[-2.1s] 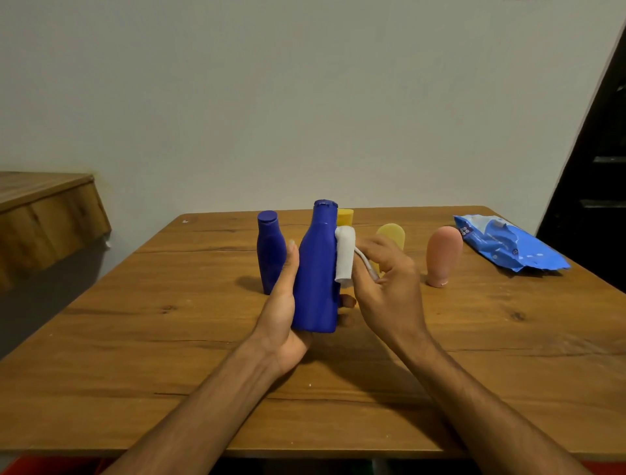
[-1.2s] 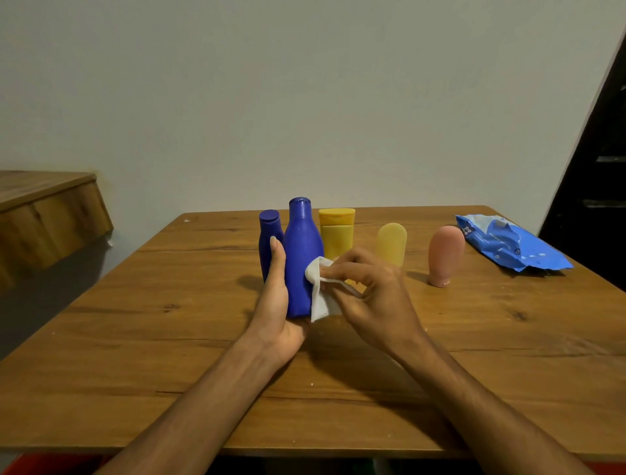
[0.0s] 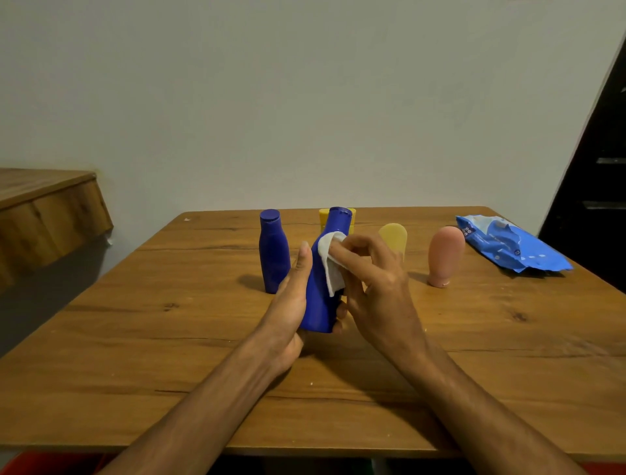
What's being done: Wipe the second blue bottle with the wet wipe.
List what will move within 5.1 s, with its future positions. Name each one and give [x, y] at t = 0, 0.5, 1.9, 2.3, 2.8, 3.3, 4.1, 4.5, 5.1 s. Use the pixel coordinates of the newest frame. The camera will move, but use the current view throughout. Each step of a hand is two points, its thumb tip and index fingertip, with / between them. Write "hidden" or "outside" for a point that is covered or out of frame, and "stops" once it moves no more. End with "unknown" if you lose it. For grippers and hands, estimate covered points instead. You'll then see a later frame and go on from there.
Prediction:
large blue bottle: [324, 273] [310, 260] [311, 258] [300, 264] [297, 260] [313, 259] [318, 255] [292, 243] [283, 241]
white wet wipe: [333, 261] [308, 296] [310, 290] [314, 297] [322, 287] [326, 279] [317, 283] [313, 299] [328, 271]
left hand: [313, 246]/[339, 263] [293, 239]/[329, 267] [295, 244]/[323, 264] [280, 244]/[320, 265] [276, 238]/[318, 254] [295, 239]/[322, 250] [303, 235]/[326, 255] [267, 220]/[313, 237] [266, 210]/[297, 219]
right hand: [338, 268]/[329, 242] [312, 302]/[299, 281] [319, 296]/[298, 277] [319, 299]/[306, 290] [327, 283]/[318, 271] [333, 281]/[322, 262] [325, 284]/[310, 262] [318, 297]/[308, 280] [330, 280]/[334, 252]

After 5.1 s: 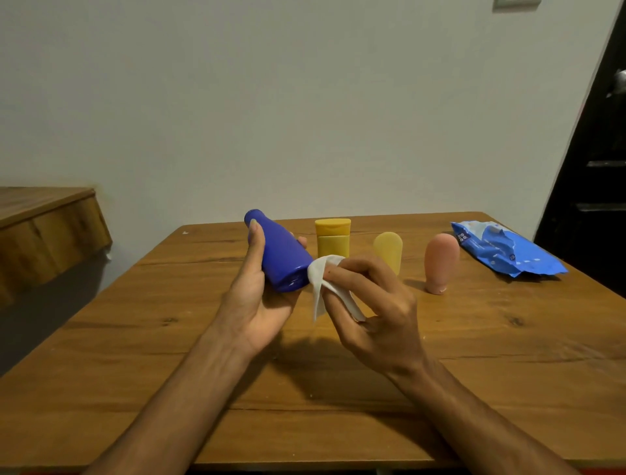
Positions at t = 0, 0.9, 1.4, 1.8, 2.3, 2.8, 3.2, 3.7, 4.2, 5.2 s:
large blue bottle: [280, 253] [283, 257] [288, 261] [288, 262] [289, 263] [288, 263] [285, 260] [286, 257] [301, 257] [312, 286]
white wet wipe: [324, 281] [324, 281] [307, 304] [319, 295] [312, 301] [310, 306] [321, 292] [347, 269] [341, 279] [352, 266]
left hand: [262, 222]/[294, 230] [294, 238]/[296, 229] [296, 241]/[302, 235] [295, 241]/[302, 236] [294, 242]/[301, 236] [294, 242]/[301, 236] [291, 240]/[296, 233] [291, 238]/[298, 228] [323, 250]/[322, 235] [335, 309]/[327, 263]
right hand: [327, 290]/[329, 263] [327, 282]/[338, 262] [311, 302]/[319, 283] [327, 291]/[331, 271] [320, 298]/[326, 277] [314, 303]/[323, 282] [327, 288]/[330, 271] [354, 259]/[356, 245] [340, 264]/[338, 251] [353, 254]/[354, 237]

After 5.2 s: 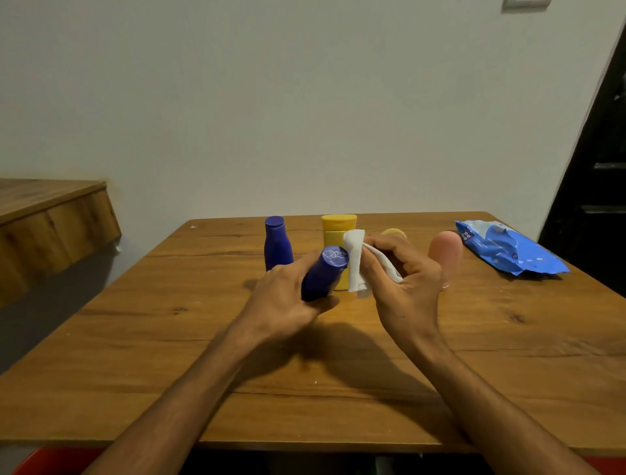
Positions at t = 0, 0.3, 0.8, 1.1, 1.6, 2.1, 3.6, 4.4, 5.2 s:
large blue bottle: [319, 279] [315, 286] [313, 292] [317, 293] [317, 292] [310, 286] [310, 283] [311, 286] [320, 301]
white wet wipe: [358, 260] [345, 273] [339, 276] [349, 273] [357, 269] [345, 276] [348, 277] [340, 279] [345, 284]
left hand: [341, 301]/[333, 257] [329, 302]/[330, 257] [327, 304]/[329, 268] [329, 305]/[334, 271] [325, 303]/[335, 269] [323, 299]/[326, 257] [326, 298]/[326, 261] [318, 301]/[324, 256] [318, 309]/[334, 284]
right hand: [360, 248]/[361, 231] [344, 256]/[342, 244] [337, 264]/[337, 253] [343, 260]/[340, 252] [346, 255]/[343, 256] [336, 264]/[337, 255] [348, 262]/[338, 256] [339, 268]/[334, 253] [333, 274]/[326, 278]

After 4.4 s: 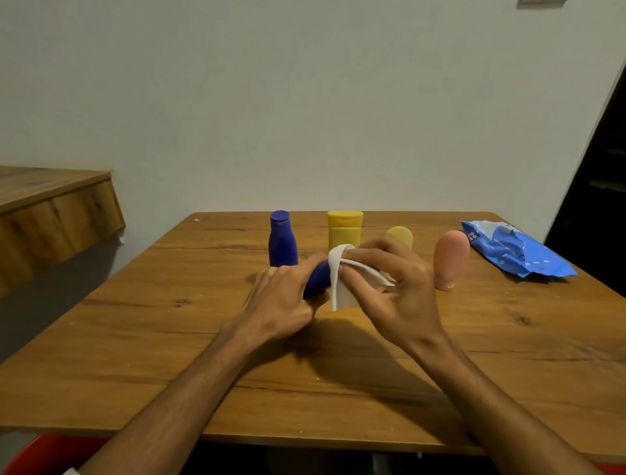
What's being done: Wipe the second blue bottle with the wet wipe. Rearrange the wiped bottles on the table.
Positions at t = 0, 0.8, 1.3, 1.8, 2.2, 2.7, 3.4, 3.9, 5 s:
large blue bottle: [314, 282] [323, 297] [321, 289] [316, 284] [305, 274] [233, 255] [231, 258] [226, 257] [267, 289]
white wet wipe: [344, 275] [349, 280] [364, 264] [352, 275] [361, 264] [292, 284] [269, 303] [257, 309] [499, 296]
left hand: [321, 297]/[328, 252] [321, 305]/[338, 281] [322, 304]/[341, 272] [320, 299]/[330, 257] [324, 293]/[323, 269] [255, 270]/[257, 246] [251, 272]/[251, 251] [242, 275]/[241, 232] [481, 293]/[489, 274]
right hand: [343, 264]/[339, 249] [337, 270]/[330, 274] [359, 254]/[355, 259] [341, 262]/[346, 260] [357, 249]/[356, 248] [283, 271]/[280, 265] [258, 292]/[258, 285] [247, 297]/[245, 289] [504, 283]/[490, 283]

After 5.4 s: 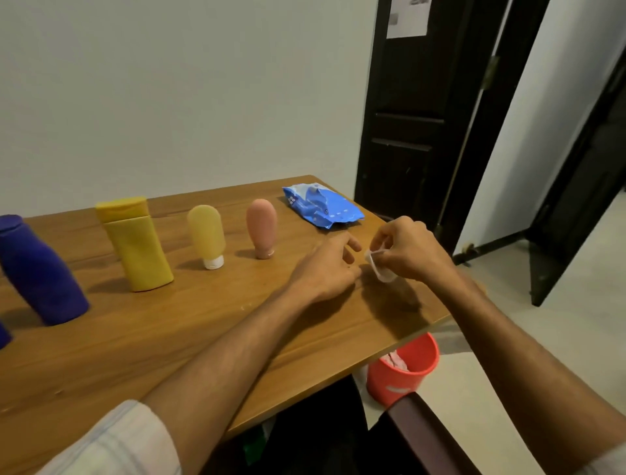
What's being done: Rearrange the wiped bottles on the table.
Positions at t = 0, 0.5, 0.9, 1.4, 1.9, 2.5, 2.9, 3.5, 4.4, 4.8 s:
white wet wipe: [380, 267] [378, 280] [378, 280] [378, 280] hidden hidden hidden hidden hidden hidden
pink squeeze bottle: [261, 228] [261, 228] [261, 228] [262, 226] [247, 180] [238, 190] [239, 190] [229, 183] stops
pale yellow squeeze bottle with white cap: [207, 236] [207, 236] [207, 236] [207, 236] [207, 236] [207, 236] [207, 236] [207, 236] [190, 173] [194, 190]
left hand: [363, 269]/[363, 245] [343, 261]/[351, 242] [257, 186]/[261, 171] [258, 207]/[250, 197] [239, 161]/[236, 150] [232, 167]/[228, 163] [227, 172]/[223, 157] [186, 192]/[194, 187] [188, 158]/[177, 150] [187, 175]/[182, 169]
right hand: [369, 252]/[371, 248] [357, 260]/[360, 232] [271, 212]/[275, 189] [254, 208]/[256, 202] [251, 163]/[246, 156] [238, 171]/[236, 165] [242, 173]/[237, 161] [224, 190]/[208, 186] [195, 155]/[191, 151] [198, 171]/[194, 167]

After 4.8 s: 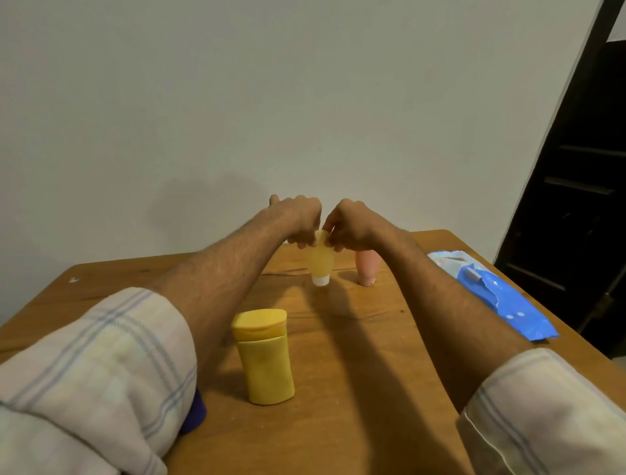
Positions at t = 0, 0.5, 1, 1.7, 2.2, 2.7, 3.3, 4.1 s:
yellow shampoo bottle: [264, 356] [264, 356] [264, 356] [264, 356] [267, 352] [260, 267] [257, 261] [255, 261]
left hand: [316, 241]/[312, 234] [305, 247]/[307, 235] [306, 249]/[304, 234] [263, 256]/[269, 263] [252, 324]/[246, 315] [249, 247]/[247, 232] [247, 241]/[246, 228] [240, 240]/[244, 226]
right hand: [329, 239]/[324, 231] [323, 244]/[319, 234] [326, 250]/[321, 234] [288, 249]/[283, 248] [278, 322]/[267, 305] [267, 241]/[259, 227] [263, 235]/[258, 221] [261, 232]/[254, 218]

